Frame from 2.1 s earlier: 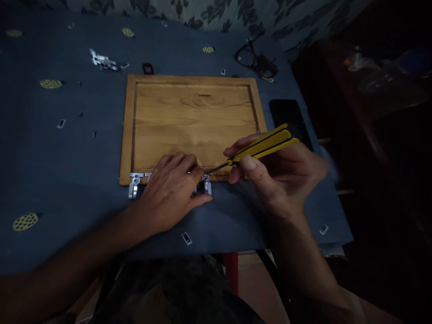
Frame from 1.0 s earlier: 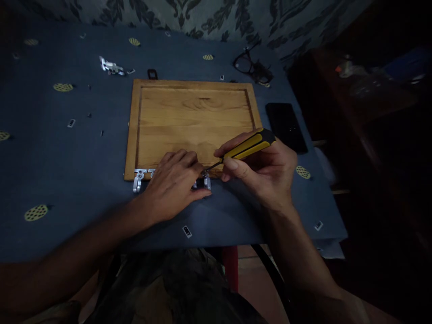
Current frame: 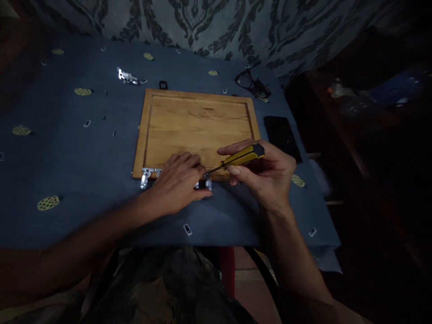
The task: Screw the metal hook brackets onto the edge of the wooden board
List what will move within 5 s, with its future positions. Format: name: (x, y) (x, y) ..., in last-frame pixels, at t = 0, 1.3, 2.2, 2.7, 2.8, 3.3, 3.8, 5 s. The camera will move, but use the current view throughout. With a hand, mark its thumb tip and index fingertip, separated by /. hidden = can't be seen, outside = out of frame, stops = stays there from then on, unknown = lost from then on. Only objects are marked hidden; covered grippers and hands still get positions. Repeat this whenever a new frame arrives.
yellow and black screwdriver: (238, 158) (250, 150) (251, 150) (247, 151) (245, 152) (240, 155) (238, 156) (255, 153)
right hand: (223, 166)/(231, 159) (238, 150)/(246, 151) (247, 148)/(242, 141) (240, 150)/(234, 145) (233, 154)/(234, 149) (229, 163)/(225, 155) (224, 165)/(222, 158) (236, 153)/(251, 159)

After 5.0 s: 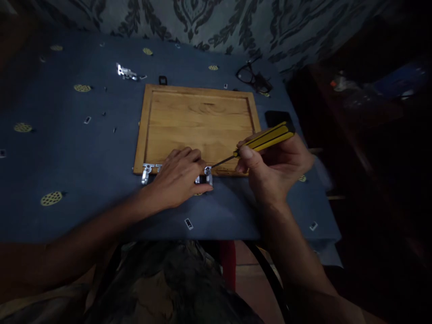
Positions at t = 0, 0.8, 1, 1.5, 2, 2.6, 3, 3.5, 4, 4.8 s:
yellow and black screwdriver: (256, 145) (243, 148) (241, 146) (242, 152) (243, 152) (250, 146) (245, 147) (242, 150) (240, 152) (261, 146)
right hand: (237, 145)/(252, 152) (219, 153)/(233, 149) (231, 150)/(228, 139) (226, 158)/(231, 150) (226, 156)/(235, 156) (237, 146)/(242, 151) (225, 153)/(237, 150) (220, 165)/(239, 156) (220, 161)/(226, 167) (241, 145)/(246, 149)

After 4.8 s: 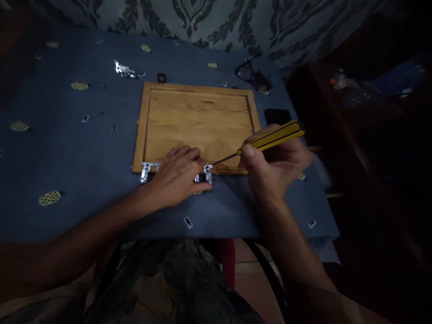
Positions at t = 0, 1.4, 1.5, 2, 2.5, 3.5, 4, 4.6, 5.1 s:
yellow and black screwdriver: (262, 144) (241, 149) (240, 149) (245, 150) (249, 145) (243, 153) (244, 151) (241, 149) (264, 147)
right hand: (242, 143)/(246, 148) (227, 157)/(224, 156) (224, 156)/(225, 159) (224, 153)/(231, 153) (227, 148)/(231, 148) (225, 159)/(223, 157) (217, 156)/(225, 157) (223, 161)/(223, 155) (239, 149)/(242, 154)

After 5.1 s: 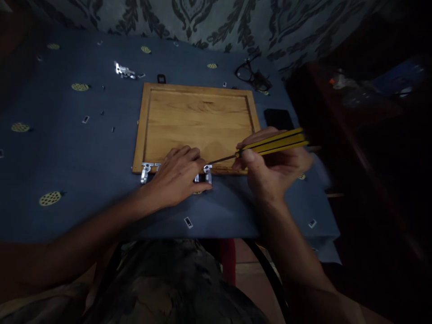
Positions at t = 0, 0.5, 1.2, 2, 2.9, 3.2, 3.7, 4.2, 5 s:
yellow and black screwdriver: (262, 147) (246, 148) (245, 152) (242, 152) (246, 148) (243, 149) (244, 150) (242, 153) (248, 150)
right hand: (238, 149)/(241, 154) (221, 151)/(232, 154) (227, 156)/(223, 144) (219, 157)/(227, 162) (226, 148)/(230, 151) (222, 151)/(227, 151) (234, 152)/(225, 144) (220, 157)/(230, 158) (230, 151)/(236, 152)

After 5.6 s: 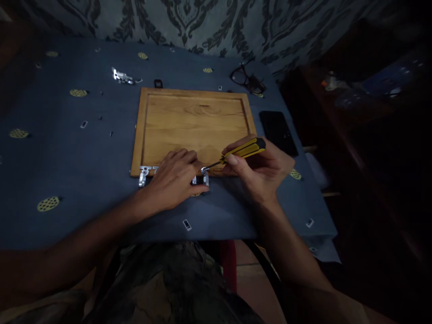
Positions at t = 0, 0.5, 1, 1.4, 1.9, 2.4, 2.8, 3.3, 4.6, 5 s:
right hand: (220, 155)/(227, 155) (217, 156)/(227, 154) (215, 160)/(230, 162) (226, 155)/(236, 160) (222, 154)/(235, 159) (216, 160)/(231, 162) (218, 160)/(222, 153) (213, 162)/(227, 160) (218, 156)/(226, 157) (216, 157)/(222, 156)

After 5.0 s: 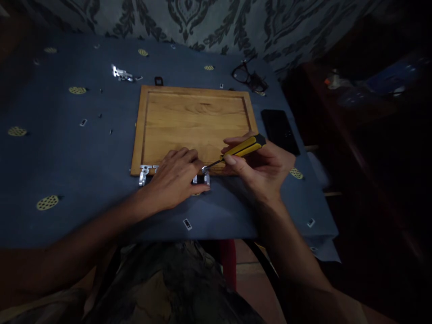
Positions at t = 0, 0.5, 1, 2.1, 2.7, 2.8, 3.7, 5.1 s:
yellow and black screwdriver: (238, 151) (240, 155) (254, 150) (241, 151) (239, 154) (239, 154) (264, 150) (240, 154)
right hand: (217, 156)/(223, 155) (213, 157)/(228, 160) (236, 147)/(239, 151) (226, 155)/(229, 154) (217, 159)/(231, 161) (216, 159)/(232, 162) (253, 149)/(251, 154) (220, 155)/(231, 160)

